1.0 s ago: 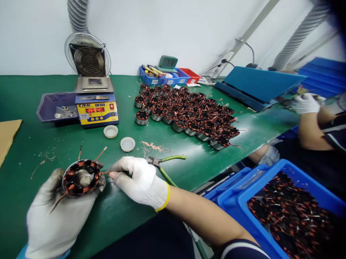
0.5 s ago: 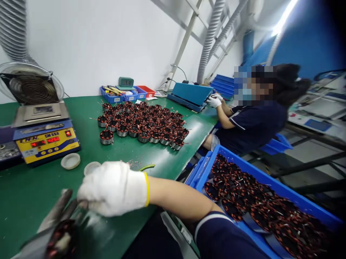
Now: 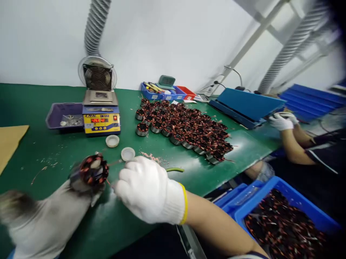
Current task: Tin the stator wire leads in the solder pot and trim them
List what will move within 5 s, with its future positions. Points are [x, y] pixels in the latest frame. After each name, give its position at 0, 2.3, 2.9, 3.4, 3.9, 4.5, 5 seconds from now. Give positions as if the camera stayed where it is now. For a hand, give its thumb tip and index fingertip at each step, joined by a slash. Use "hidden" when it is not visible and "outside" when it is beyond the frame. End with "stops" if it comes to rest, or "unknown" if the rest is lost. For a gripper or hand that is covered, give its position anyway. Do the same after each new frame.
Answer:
copper-wound stator: [90, 175] [70, 175] [77, 183] [84, 192] [90, 180] [87, 184] [112, 191]
left hand: [37, 179]/[87, 158] [32, 161]/[39, 174] unknown
right hand: [121, 187]/[124, 185] outside [51, 195]/[54, 194] [61, 177]/[75, 179] [117, 161]/[121, 161] [126, 175]/[122, 180] [89, 226]/[108, 167]

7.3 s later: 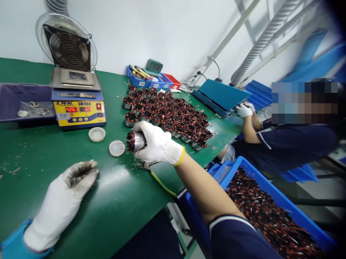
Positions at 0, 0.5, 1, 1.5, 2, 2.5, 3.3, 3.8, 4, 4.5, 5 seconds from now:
copper-wound stator: [136, 141] [126, 142] [124, 135] [111, 83] [110, 124] [115, 160] [92, 79] [81, 43] [76, 43] [70, 42] [139, 114]
left hand: [102, 172]/[94, 165] [108, 174]/[104, 167] [108, 178]/[105, 171] [110, 178]/[110, 171] [85, 160]/[73, 150] [90, 172]/[84, 191] [111, 174]/[115, 180] [111, 173]/[117, 170] [111, 174]/[118, 171] [111, 175]/[118, 172] [116, 182]/[108, 167]
right hand: [138, 153]/[134, 134] [130, 152]/[124, 136] [122, 138]/[124, 139] [115, 95]/[104, 82] [114, 142]/[103, 124] [118, 176]/[104, 156] unknown

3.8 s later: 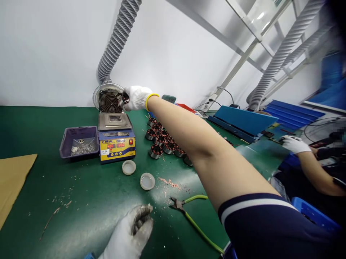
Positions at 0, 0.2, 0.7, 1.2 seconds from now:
copper-wound stator: [124, 99] [120, 99] [118, 100] [177, 156]
left hand: [151, 215]/[150, 209] [150, 216]/[151, 210] [150, 217]/[151, 212] [163, 229]/[142, 205]
right hand: [123, 106]/[124, 101] [115, 101]/[122, 103] [112, 99]/[120, 103] [171, 166]/[169, 145]

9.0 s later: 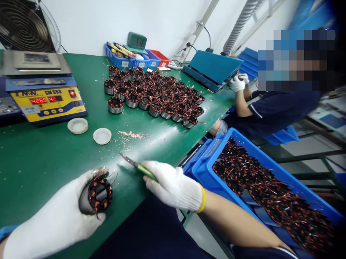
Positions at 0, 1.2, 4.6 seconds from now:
copper-wound stator: [96, 196] [81, 187] [267, 180]
green-handled wire cutters: [142, 168] [151, 158] [167, 152]
left hand: [98, 204]/[104, 172] [105, 193]/[89, 171] unknown
right hand: [145, 179]/[142, 172] [157, 177]/[158, 137] [266, 194]/[267, 185]

